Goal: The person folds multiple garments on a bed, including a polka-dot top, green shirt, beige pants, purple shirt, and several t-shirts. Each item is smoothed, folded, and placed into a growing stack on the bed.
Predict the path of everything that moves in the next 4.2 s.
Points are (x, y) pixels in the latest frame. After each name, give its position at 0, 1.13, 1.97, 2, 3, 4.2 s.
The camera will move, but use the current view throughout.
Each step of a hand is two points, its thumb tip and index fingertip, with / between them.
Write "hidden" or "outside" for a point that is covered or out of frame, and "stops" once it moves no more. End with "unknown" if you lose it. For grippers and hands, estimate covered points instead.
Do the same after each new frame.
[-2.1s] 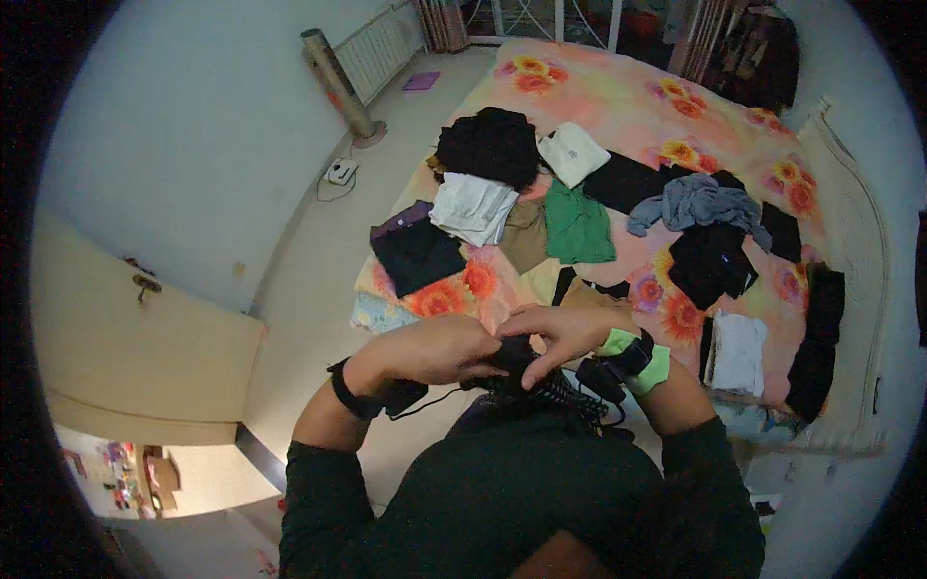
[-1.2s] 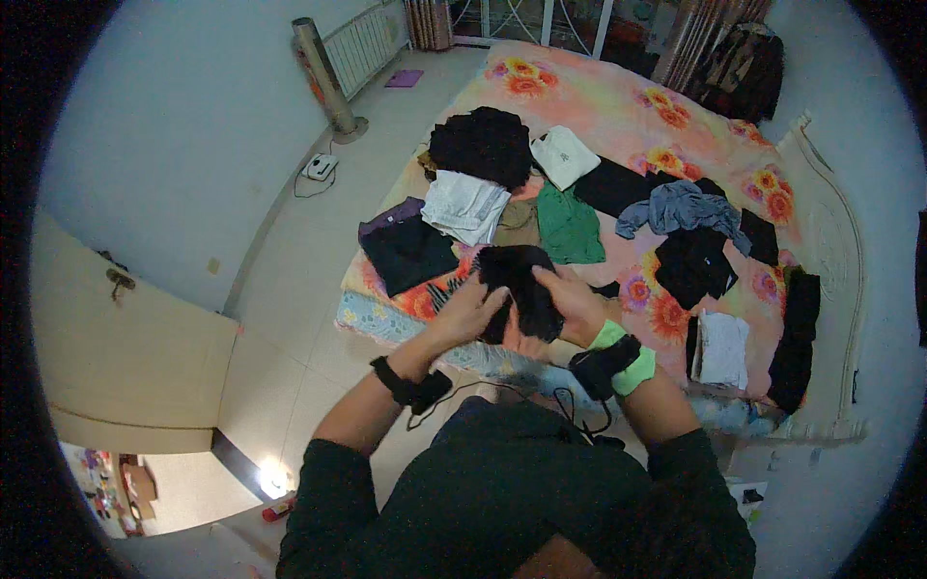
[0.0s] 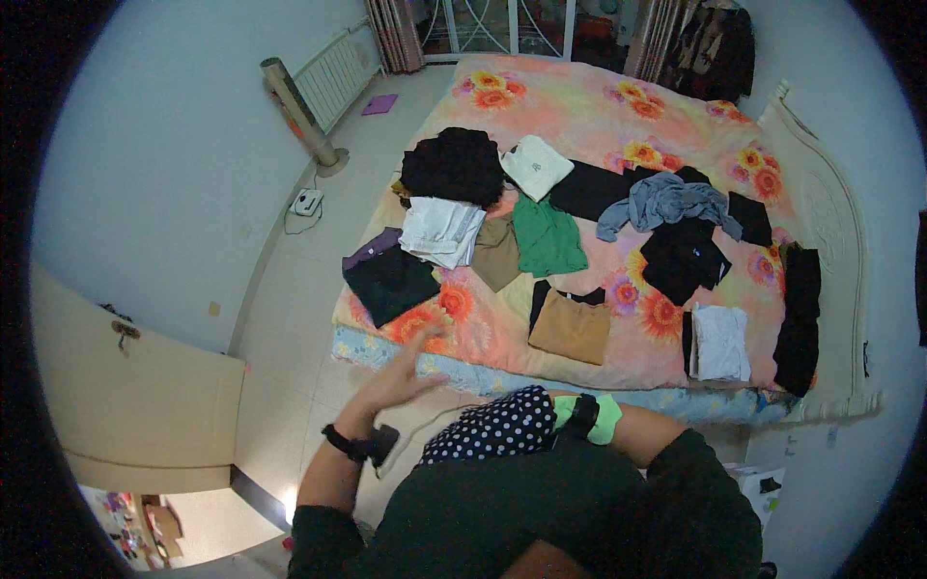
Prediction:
black polka-dot garment: (492, 427) (483, 331) (479, 300) stops
green garment: (547, 237) (547, 237) (564, 222) (568, 218) (621, 377) (759, 418)
left hand: (447, 377)/(443, 332) (468, 327)/(473, 326) (448, 321)/(449, 321) (452, 314)/(454, 314) (589, 305)/(626, 334) (747, 416)/(753, 386)
right hand: (491, 369)/(476, 346) (560, 344)/(552, 346) (582, 221)/(576, 218) (585, 214)/(577, 210) (660, 386)/(657, 366) (775, 428)/(775, 409)

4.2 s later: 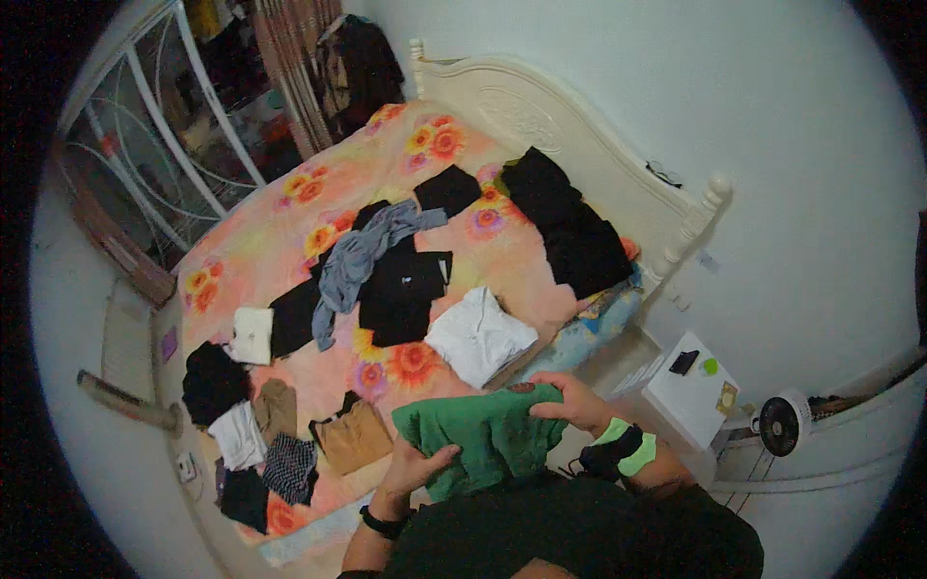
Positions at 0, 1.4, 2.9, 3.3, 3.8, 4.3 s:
green garment: (481, 434) (555, 217) (543, 194) stops
left hand: (456, 449)/(442, 414) (423, 377)/(419, 374) (491, 544)/(494, 545) outside outside (395, 504)/(395, 500)
right hand: (530, 414)/(520, 391) (577, 217)/(573, 213) (518, 339)/(517, 339) (415, 424)/(420, 424) (345, 428)/(347, 417) (360, 432)/(357, 416)

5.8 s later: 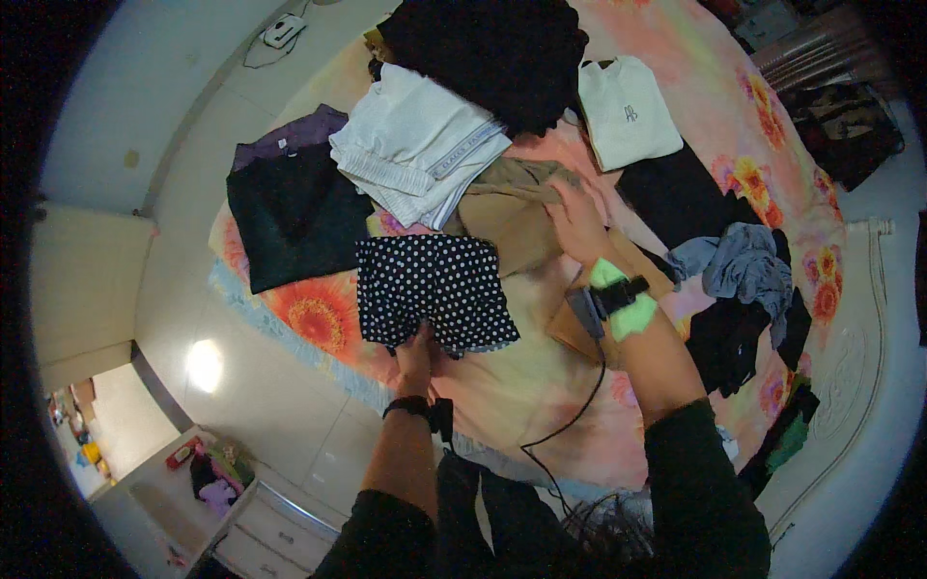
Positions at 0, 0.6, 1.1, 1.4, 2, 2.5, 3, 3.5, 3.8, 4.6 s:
black polka-dot garment: (433, 292) (429, 269) stops
khaki t-shirt: (516, 211) (526, 374) (649, 571) hidden hidden (515, 405) (503, 385) (482, 384) (470, 378) (477, 383)
left hand: (424, 321)/(431, 333) (477, 308)/(505, 313) (245, 138)/(324, 117) unknown
right hand: (546, 205)/(538, 186) (521, 530)/(494, 508) (793, 539)/(792, 524) (826, 537)/(841, 527) (803, 576)/(799, 571) (711, 357)/(706, 357) (632, 403)/(633, 392) (572, 446)/(586, 437) (566, 441)/(567, 442) (629, 371)/(641, 365)

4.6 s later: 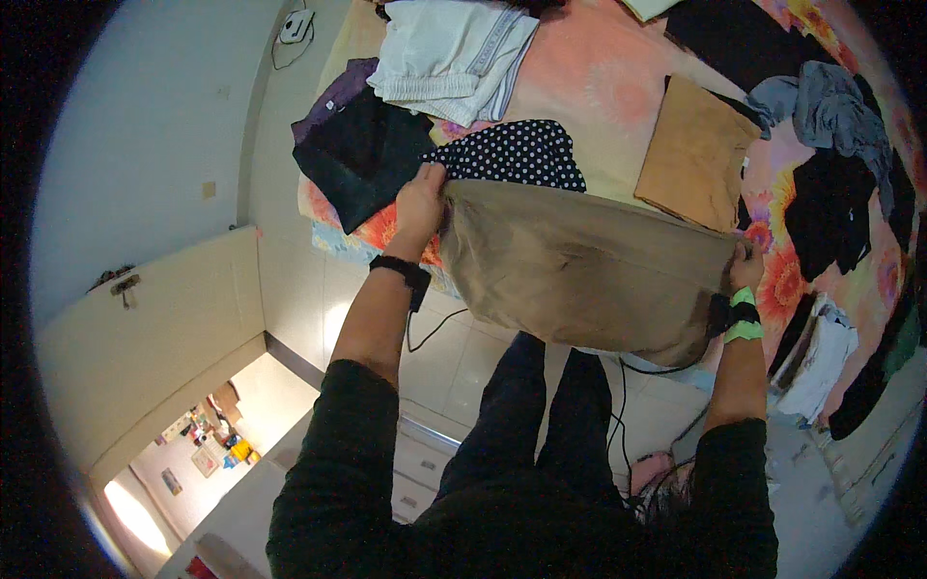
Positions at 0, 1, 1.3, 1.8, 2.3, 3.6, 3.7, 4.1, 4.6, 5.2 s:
left hand: (439, 191)/(440, 178) (495, 342)/(496, 331) (468, 317)/(458, 297) (490, 220)/(489, 205) (467, 281)/(460, 277) (463, 280)/(436, 259) (460, 283)/(451, 276) (446, 282)/(449, 284) (435, 284)/(430, 284) (588, 310)/(589, 293)
right hand: (743, 243)/(754, 235) (688, 360)/(690, 354) (705, 344)/(711, 335) (711, 319)/(711, 315) (719, 314)/(715, 312) (708, 317)/(719, 313) (708, 316)/(713, 311) (721, 323)/(727, 314) (708, 318)/(720, 312) (719, 302)/(724, 292)

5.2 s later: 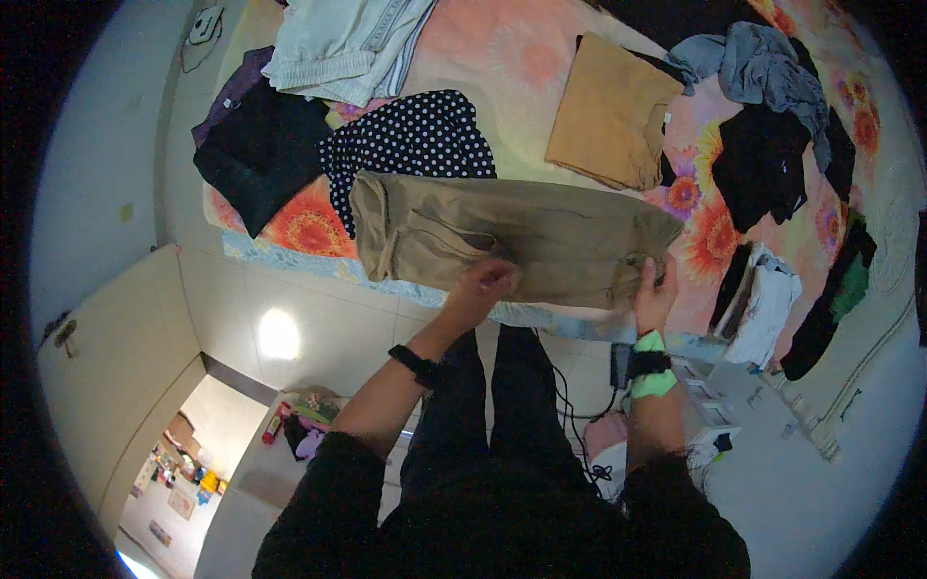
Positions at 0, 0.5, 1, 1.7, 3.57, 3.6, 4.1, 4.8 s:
khaki t-shirt: (514, 239) (478, 236) (469, 237) (425, 227) (610, 121) (610, 124) (601, 126) (593, 122)
folded tan and black clothes stack: (613, 113) (613, 113) (613, 113) (613, 113) (613, 113) (613, 113) (638, 63) (534, 71)
left hand: (509, 283)/(508, 266) (494, 267)/(497, 261) (448, 286)/(450, 279) (389, 277)/(393, 273) (571, 91)/(554, 83) (568, 87)/(549, 80) (595, 56)/(579, 55) (535, 141)/(526, 136)
right hand: (649, 261)/(653, 250) (589, 265)/(598, 253) (541, 273)/(558, 242) (448, 247)/(467, 223) (657, 144)/(658, 142) (654, 149)/(654, 147) (596, 180)/(601, 178) (634, 131)/(642, 116)

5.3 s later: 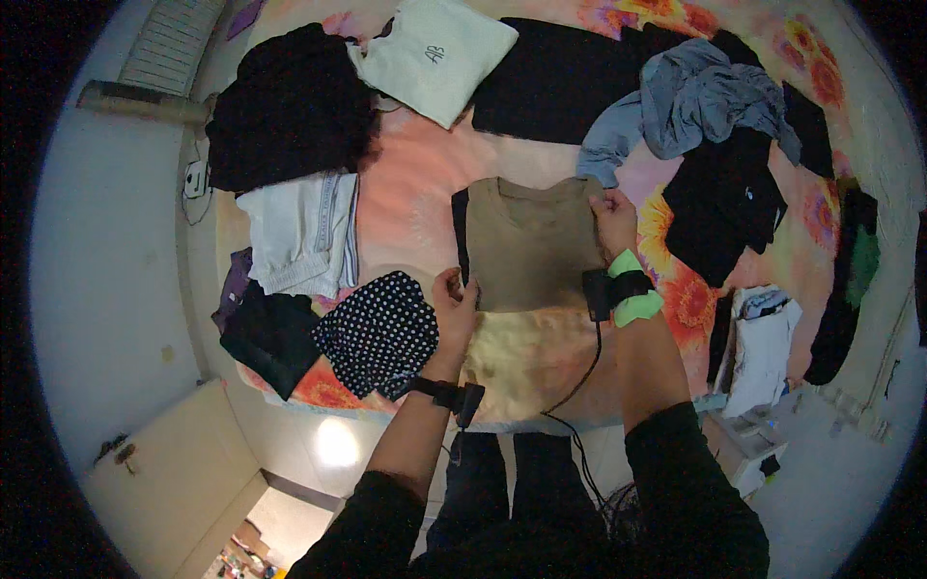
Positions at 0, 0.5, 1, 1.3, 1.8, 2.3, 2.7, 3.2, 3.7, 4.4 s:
black polka-dot garment: (377, 334) (377, 334) (377, 334) (377, 334) (377, 334) (384, 341) (402, 333) (380, 318) stops
left hand: (474, 282)/(456, 268) (487, 285)/(478, 279) (534, 310)/(519, 264) (523, 333)/(512, 294) (364, 366)/(350, 365) (392, 331)/(364, 332) (402, 330)/(383, 326) (371, 315)/(358, 311) (299, 387)/(299, 387) (284, 362)/(278, 346)
right hand: (591, 197)/(595, 201) (600, 197)/(599, 191) (564, 247)/(574, 209) (573, 273)/(583, 237) (504, 369)/(508, 355) (509, 355)/(525, 317) (515, 345)/(528, 326) (506, 346)/(523, 328) (509, 336)/(519, 322) (347, 318)/(366, 314)

